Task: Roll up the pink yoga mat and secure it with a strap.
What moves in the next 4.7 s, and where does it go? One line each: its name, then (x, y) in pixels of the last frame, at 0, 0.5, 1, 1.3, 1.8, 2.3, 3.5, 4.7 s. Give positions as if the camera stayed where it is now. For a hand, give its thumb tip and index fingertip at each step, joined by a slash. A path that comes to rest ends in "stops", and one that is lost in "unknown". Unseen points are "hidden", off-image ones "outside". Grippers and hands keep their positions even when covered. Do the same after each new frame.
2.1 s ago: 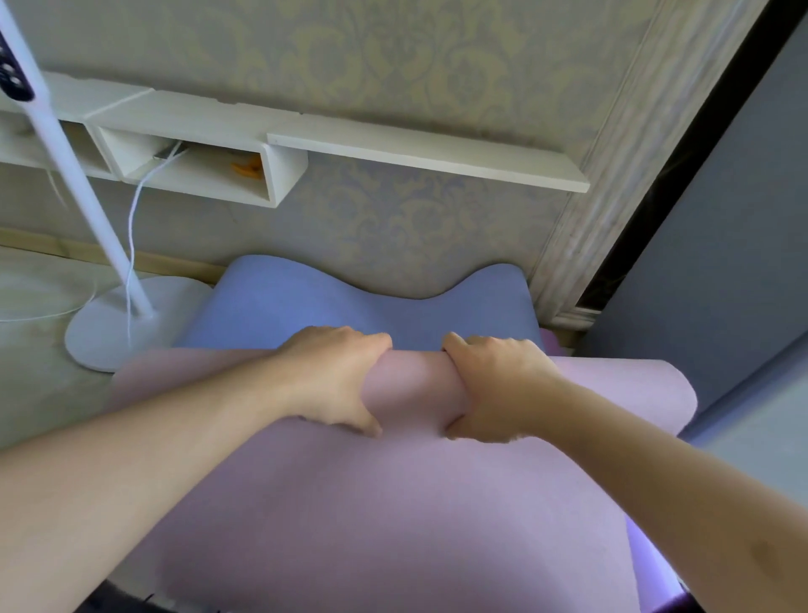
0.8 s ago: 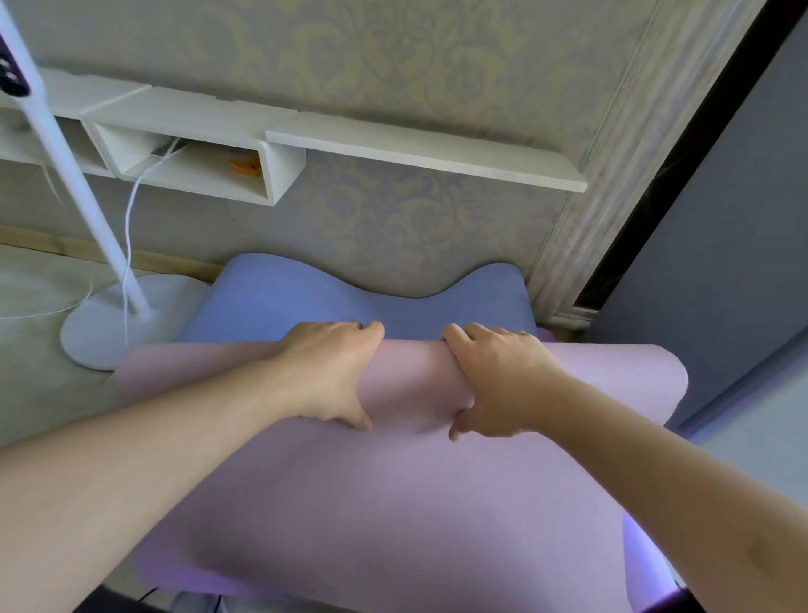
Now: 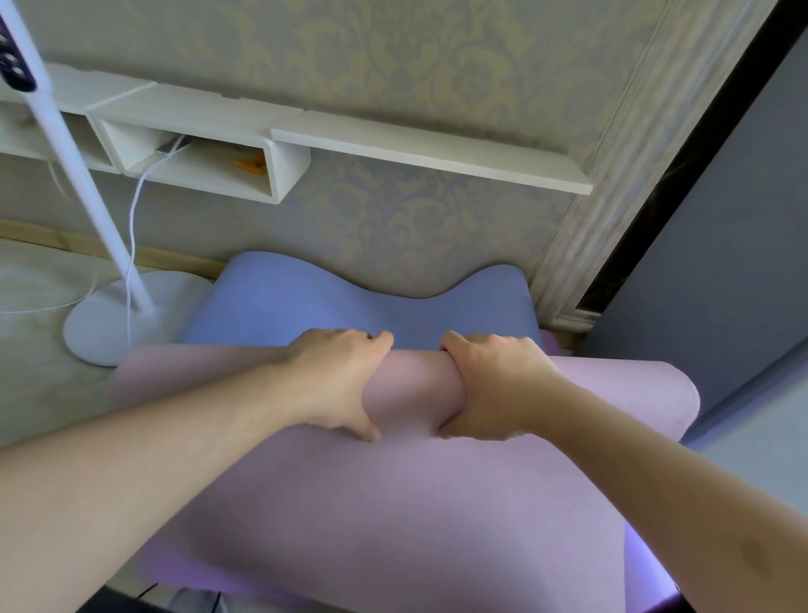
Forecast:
left hand: (375, 438)/(364, 368) (378, 438)/(373, 363) (381, 429)/(374, 358) (378, 432)/(375, 351) (378, 431)/(384, 350) (379, 433)/(384, 352) (385, 427)/(380, 354) (364, 429)/(377, 347)

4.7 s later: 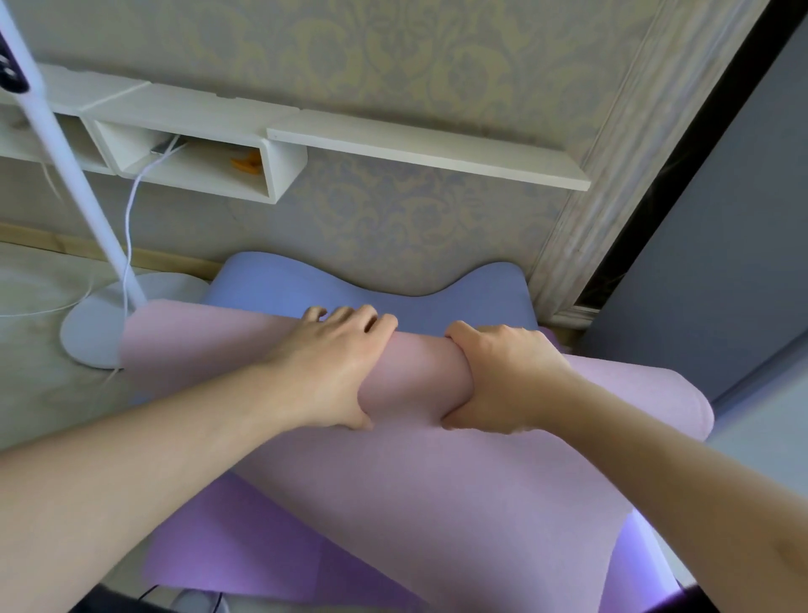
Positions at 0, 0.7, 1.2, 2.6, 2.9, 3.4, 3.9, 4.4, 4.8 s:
pink yoga mat: (412, 420) (403, 417) (400, 421) (402, 418) (407, 423) (396, 421) (398, 424) (391, 419) (381, 419)
left hand: (364, 429)/(376, 346) (368, 419)/(366, 347) (377, 422)/(366, 356) (374, 418)/(372, 347) (375, 433)/(375, 353) (367, 433)/(361, 352) (369, 439)/(369, 362) (352, 448)/(365, 349) (350, 429)/(361, 352)
right hand: (442, 422)/(457, 357) (438, 436)/(444, 341) (440, 441)/(440, 345) (431, 439)/(443, 356) (432, 429)/(449, 366) (426, 433)/(439, 361) (427, 438)/(436, 364) (428, 437)/(427, 361) (418, 437)/(427, 360)

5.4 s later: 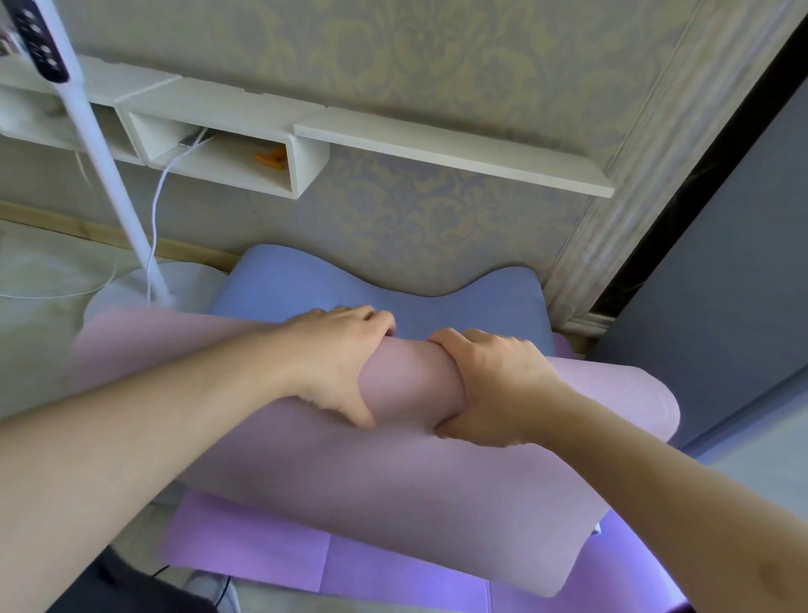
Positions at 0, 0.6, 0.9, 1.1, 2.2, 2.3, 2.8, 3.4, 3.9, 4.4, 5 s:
pink yoga mat: (399, 417) (404, 409) (401, 413) (403, 414) (399, 410) (399, 408) (401, 409) (406, 408) (409, 400) stops
left hand: (371, 431)/(382, 347) (379, 430)/(391, 342) (378, 428)/(382, 358) (379, 435)/(402, 338) (383, 427)/(382, 353) (378, 435)/(380, 338) (380, 425)/(380, 346) (385, 436)/(388, 348) (392, 436)/(389, 354) (392, 443)/(390, 356) (391, 435)/(392, 354)
right hand: (431, 431)/(431, 356) (442, 422)/(450, 351) (437, 440)/(441, 345) (439, 429)/(443, 353) (436, 431)/(438, 353) (437, 424)/(443, 352) (435, 429)/(449, 351) (437, 426)/(454, 359) (433, 432)/(440, 355) (430, 436)/(434, 357) (431, 435)/(438, 351)

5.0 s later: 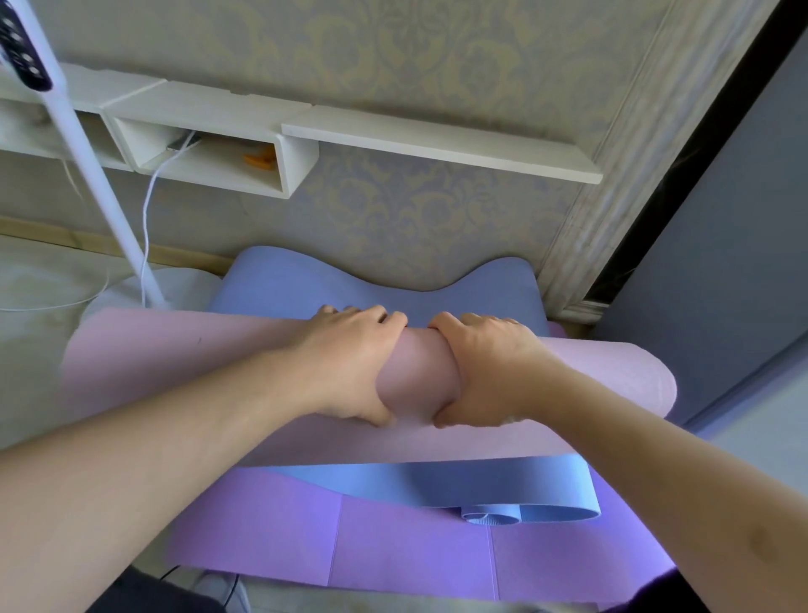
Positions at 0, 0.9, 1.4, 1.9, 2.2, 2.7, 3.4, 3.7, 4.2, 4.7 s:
pink yoga mat: (404, 384) (402, 383) (401, 383) (400, 384) (397, 389) (401, 390) (405, 397) (400, 400) (390, 366) (425, 264)
left hand: (391, 425)/(388, 346) (389, 424)/(387, 351) (389, 422)/(391, 346) (386, 426)/(391, 343) (388, 430)/(391, 347) (397, 426)/(394, 350) (394, 445)/(406, 343) (395, 436)/(398, 354) (402, 369)/(372, 301) (413, 267)/(379, 237)
right hand: (430, 423)/(434, 341) (426, 428)/(430, 322) (429, 431)/(431, 321) (428, 426)/(435, 329) (423, 429)/(421, 337) (426, 432)/(423, 333) (428, 427)/(430, 343) (430, 435)/(424, 336) (463, 319)/(491, 263) (497, 257)/(458, 260)

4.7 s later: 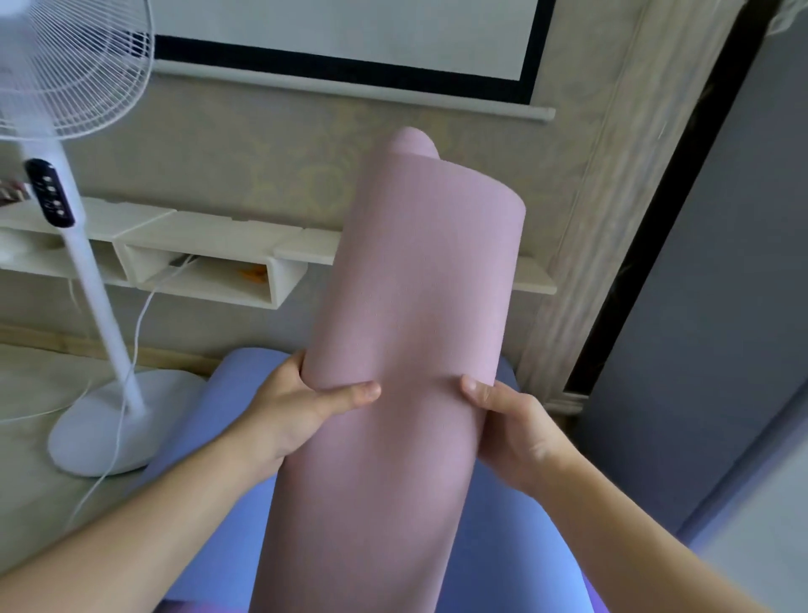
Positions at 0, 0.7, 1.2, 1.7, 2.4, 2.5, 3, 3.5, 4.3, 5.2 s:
pink yoga mat: (394, 392) (400, 405) (389, 428) (373, 487) (374, 508) (370, 506) (382, 514) stops
left hand: (383, 397)/(354, 363) (367, 400)/(350, 361) (405, 479)/(380, 388) (380, 536)/(364, 455) (351, 563)/(345, 465) (359, 557)/(345, 468) (368, 575)/(373, 468) (350, 580)/(387, 436) (358, 563)/(378, 461) (358, 576)/(384, 457)
right hand: (454, 392)/(426, 384) (476, 406)/(493, 406) (457, 484)/(453, 489) (412, 528)/(411, 422) (412, 552)/(427, 464) (420, 556)/(426, 455) (404, 561)/(415, 470) (403, 562)/(403, 458) (403, 578)/(400, 453) (403, 556)/(401, 464)

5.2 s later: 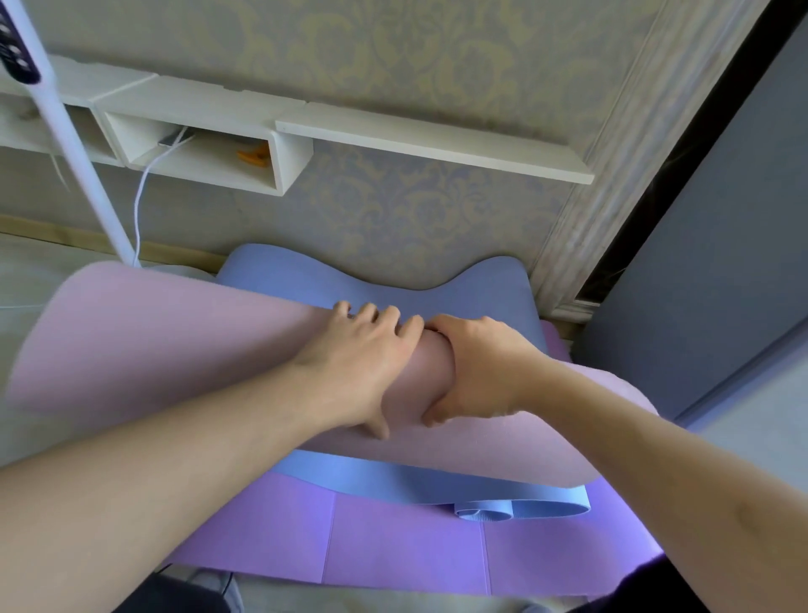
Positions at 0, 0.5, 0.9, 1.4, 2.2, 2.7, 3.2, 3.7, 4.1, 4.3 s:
pink yoga mat: (399, 389) (373, 322) (409, 291) (410, 289) (383, 286) (406, 255) (469, 270) (429, 313) (436, 335) (437, 344)
left hand: (378, 436)/(403, 335) (409, 320)/(364, 273) (413, 289)/(392, 262) (411, 279)/(396, 255) (400, 264)/(383, 253) (430, 307)/(413, 253) (449, 346)/(418, 304) (463, 333)/(410, 265) (464, 358)/(414, 278) (465, 359)/(418, 286)
right hand: (423, 420)/(421, 342) (464, 295)/(473, 313) (473, 299)/(447, 281) (466, 283)/(469, 286) (430, 365)/(409, 342) (429, 343)/(421, 297) (448, 278)/(489, 260) (414, 391)/(446, 331) (540, 107)/(515, 102) (386, 174)/(412, 192)

